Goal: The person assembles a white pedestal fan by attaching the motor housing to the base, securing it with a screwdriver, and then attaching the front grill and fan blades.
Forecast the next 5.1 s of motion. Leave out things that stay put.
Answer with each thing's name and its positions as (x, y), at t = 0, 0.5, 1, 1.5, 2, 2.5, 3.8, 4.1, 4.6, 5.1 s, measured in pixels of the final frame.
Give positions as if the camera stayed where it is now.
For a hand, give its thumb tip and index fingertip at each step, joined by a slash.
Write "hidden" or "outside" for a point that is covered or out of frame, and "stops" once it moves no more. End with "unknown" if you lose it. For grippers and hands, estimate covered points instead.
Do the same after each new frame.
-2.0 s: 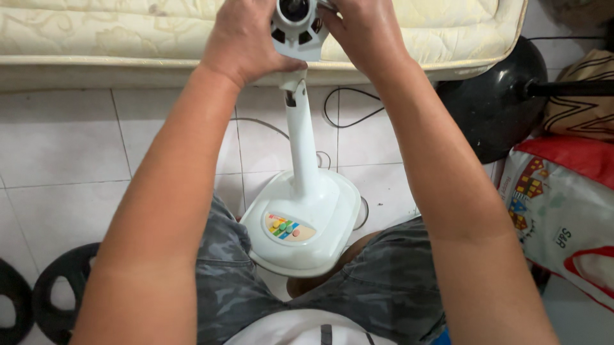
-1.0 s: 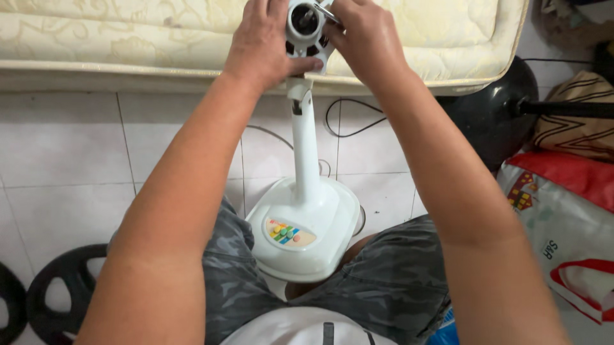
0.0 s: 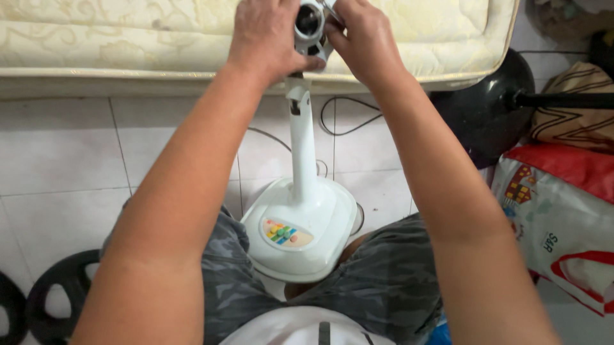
white pedestal fan: (304, 168) (312, 164) (302, 161) (302, 160) (306, 161) (303, 187) hidden hidden hidden hidden
yellow-handled screwdriver: (334, 13) (332, 11) (325, 10) (392, 44) (313, 115) (308, 132) hidden hidden hidden hidden
left hand: (318, 65)/outside (318, 63)/outside (315, 61)/outside (314, 55)/outside (319, 41)/outside (283, 24)/outside unknown
right hand: (327, 28)/(335, 17) (326, 21)/(327, 5) (321, 20)/(325, 9) (355, 42)/(357, 41) (286, 129)/(306, 108) (277, 151)/(295, 108) unknown

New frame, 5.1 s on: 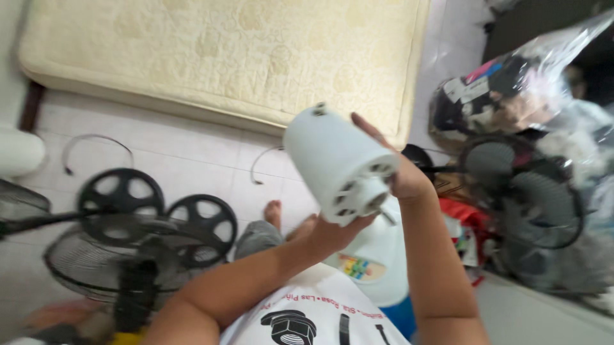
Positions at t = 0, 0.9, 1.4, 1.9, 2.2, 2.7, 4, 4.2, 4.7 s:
white pedestal fan: (350, 187) (357, 197) (341, 193) (320, 184) (322, 183) (329, 183) (336, 182) stops
yellow-handled screwdriver: hidden (387, 177) (368, 168) (340, 163) (339, 149) (346, 136) (353, 122) (357, 136) (372, 147)
left hand: (372, 217)/(365, 189) (355, 181)/(357, 175) (318, 166)/(327, 162) (291, 160)/(302, 156) (299, 160)/(303, 156) (310, 158)/(311, 152) (320, 160)/(322, 153) (319, 162)/(322, 155) (321, 166)/(324, 159)
right hand: (396, 176)/(354, 122) (390, 147)/(386, 140) (360, 163)/(355, 152) (338, 174)/(338, 155) (341, 156)/(348, 149) (353, 141)/(362, 143) (351, 130)/(362, 117) (360, 149)/(374, 136) (370, 161)/(394, 158)

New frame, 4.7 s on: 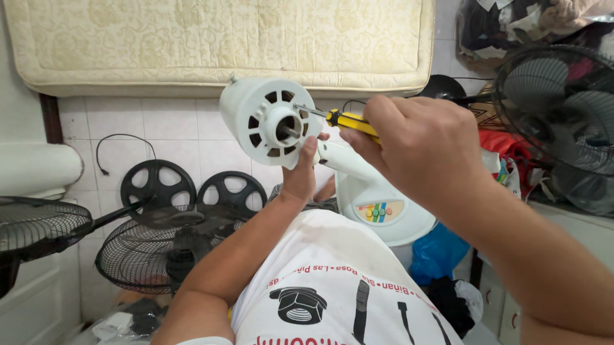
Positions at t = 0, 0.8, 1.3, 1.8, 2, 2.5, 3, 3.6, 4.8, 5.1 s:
white pedestal fan: (336, 157) (336, 158) (338, 159) (338, 155) (337, 157) (341, 158) (337, 158) (337, 158) (338, 157) (348, 165)
yellow-handled screwdriver: (345, 120) (335, 119) (354, 107) (345, 114) (348, 115) (344, 110) (344, 109) (342, 106) (346, 127) (369, 138)
left hand: (312, 139)/(316, 130) (315, 140)/(317, 128) (314, 141)/(318, 131) (314, 141)/(319, 132) (312, 141)/(315, 131) (315, 141)/(319, 133) (313, 140)/(317, 133) (311, 140)/(314, 132) (329, 151)/(335, 145) (339, 162)/(338, 157)
right hand: (348, 137)/(375, 129) (340, 135)/(367, 119) (354, 126)/(384, 109) (351, 130)/(380, 113) (353, 135)/(376, 112) (349, 125)/(381, 115) (349, 130)/(374, 108) (344, 120)/(374, 101) (376, 159)/(374, 134) (384, 164)/(402, 136)

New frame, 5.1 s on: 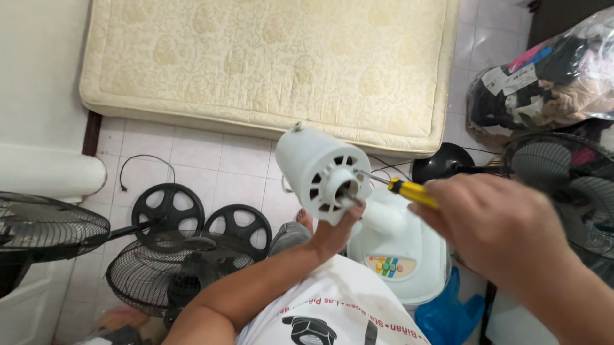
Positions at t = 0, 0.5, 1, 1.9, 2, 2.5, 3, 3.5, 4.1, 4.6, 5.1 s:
white pedestal fan: (369, 211) (365, 205) (366, 208) (366, 203) (365, 202) (361, 199) (364, 202) (365, 201) (365, 201) (369, 213) (352, 221)
yellow-handled screwdriver: (405, 189) (397, 183) (397, 189) (398, 178) (393, 176) (378, 154) (379, 155) (386, 158) (388, 168) (409, 225) (428, 256)
left hand: (362, 207)/(360, 203) (356, 200)/(358, 201) (354, 202)/(358, 191) (352, 191)/(359, 185) (350, 187)/(354, 180) (343, 176)/(347, 172) (345, 180)/(348, 174) (348, 179)/(350, 172) (348, 180)/(351, 174) (337, 189)/(349, 183) (323, 207)/(331, 201)
right hand: (417, 213)/(435, 191) (423, 213)/(417, 187) (413, 213)/(423, 193) (411, 200)/(416, 178) (404, 194)/(408, 175) (390, 170)/(390, 155) (384, 172)/(397, 158) (390, 172)/(403, 153) (396, 184)/(410, 173) (417, 230)/(408, 206) (418, 251)/(416, 251)

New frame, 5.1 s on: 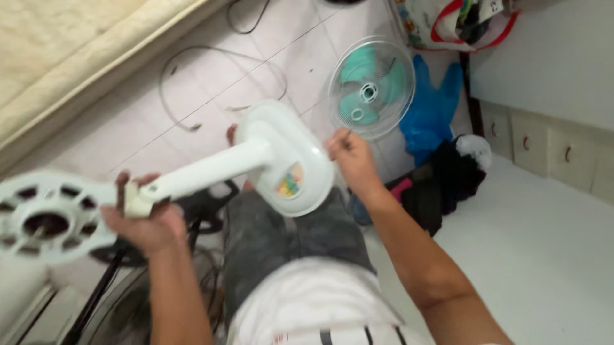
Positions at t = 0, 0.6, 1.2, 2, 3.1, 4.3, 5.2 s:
white pedestal fan: (197, 175) (226, 150) (228, 143) (219, 189) (130, 266) (117, 251) (3, 218)
yellow-handled screwdriver: (346, 144) (314, 119) (321, 100) (171, 130) (148, 160) hidden outside
left hand: (99, 211)/(127, 176) (187, 164)/(188, 154) (189, 152)/(194, 139) (191, 193)/(190, 159) outside/(63, 303) outside outside
right hand: (328, 146)/(326, 148) (309, 123)/(313, 120) (316, 103)/(317, 102) (150, 134)/(139, 125) (176, 197)/(164, 199) (154, 159)/(145, 147) outside

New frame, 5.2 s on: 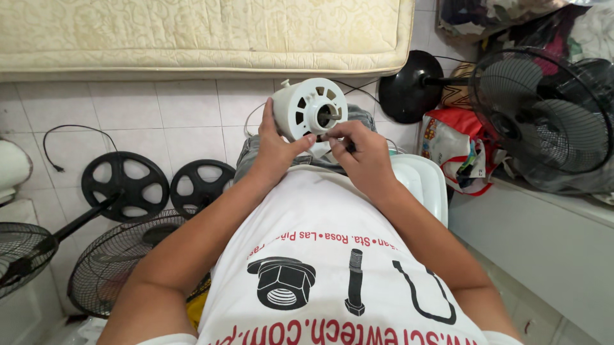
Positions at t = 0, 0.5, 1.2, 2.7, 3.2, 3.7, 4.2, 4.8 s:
white pedestal fan: (321, 129) (316, 142) (295, 108) (298, 107) (325, 138) (343, 149) stops
yellow-handled screwdriver: (343, 142) (301, 136) (298, 123) (301, 125) (336, 131) (348, 138) (339, 134) (336, 133)
right hand: (334, 142)/(334, 134) (314, 134)/(313, 128) (304, 123)/(303, 119) (306, 125)/(306, 118) (331, 139)/(332, 114) (354, 151)/(349, 135) (347, 144)/(344, 130) (351, 145)/(342, 130)

